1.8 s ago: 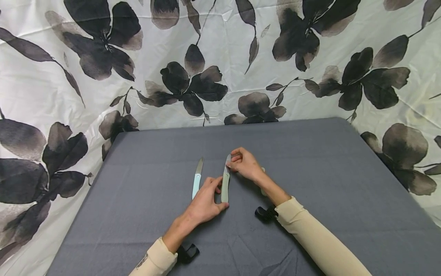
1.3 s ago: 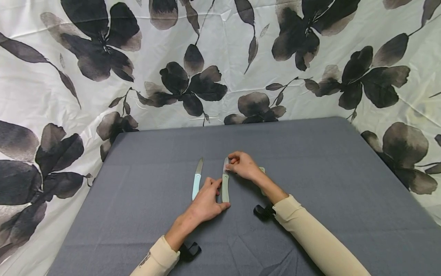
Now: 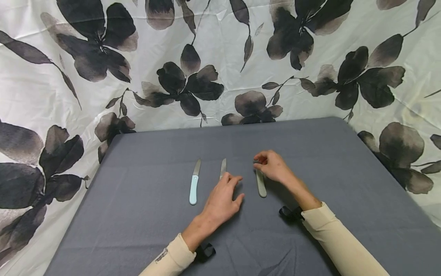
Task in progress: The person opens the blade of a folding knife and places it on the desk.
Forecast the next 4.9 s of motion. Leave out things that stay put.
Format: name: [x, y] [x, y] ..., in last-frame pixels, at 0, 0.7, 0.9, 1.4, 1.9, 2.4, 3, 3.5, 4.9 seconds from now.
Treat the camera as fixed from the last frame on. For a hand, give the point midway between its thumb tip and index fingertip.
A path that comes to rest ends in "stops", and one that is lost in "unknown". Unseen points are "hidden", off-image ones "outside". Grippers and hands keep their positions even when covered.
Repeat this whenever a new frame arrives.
green folding knife: [260, 183] [262, 178] [261, 179] [260, 181] [257, 178] [256, 175] [254, 170] [254, 170] [250, 170]
left hand: [249, 187] [261, 185] [262, 185] [264, 185] [264, 184] [262, 180] [258, 168] [258, 168] [254, 168]

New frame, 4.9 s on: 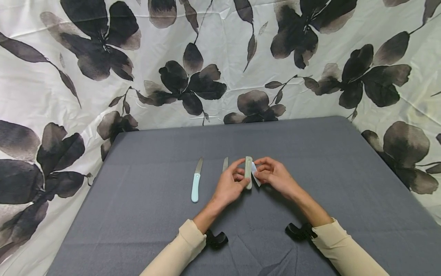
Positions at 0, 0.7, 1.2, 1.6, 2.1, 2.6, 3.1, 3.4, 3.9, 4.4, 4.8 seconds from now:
left hand: [254, 169] [253, 170] [253, 172] [253, 173] [253, 174] [251, 175] stops

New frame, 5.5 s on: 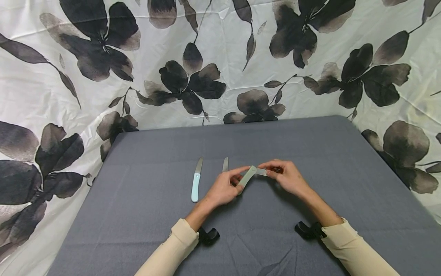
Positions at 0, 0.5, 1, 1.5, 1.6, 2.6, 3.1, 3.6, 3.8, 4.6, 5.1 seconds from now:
green folding knife: [251, 172] [252, 174] [254, 175] [256, 174] [256, 174] [256, 182] [259, 184] [259, 186] [258, 185] [258, 183] [259, 178]
left hand: [252, 177] [252, 179] [253, 180] [255, 180] [255, 180] [253, 185] [255, 188] [254, 189] [253, 190] [256, 187] [261, 188]
right hand: [267, 169] [268, 171] [268, 171] [270, 171] [270, 171] [271, 176] [272, 177] [271, 179] [270, 178] [271, 167] [270, 157]

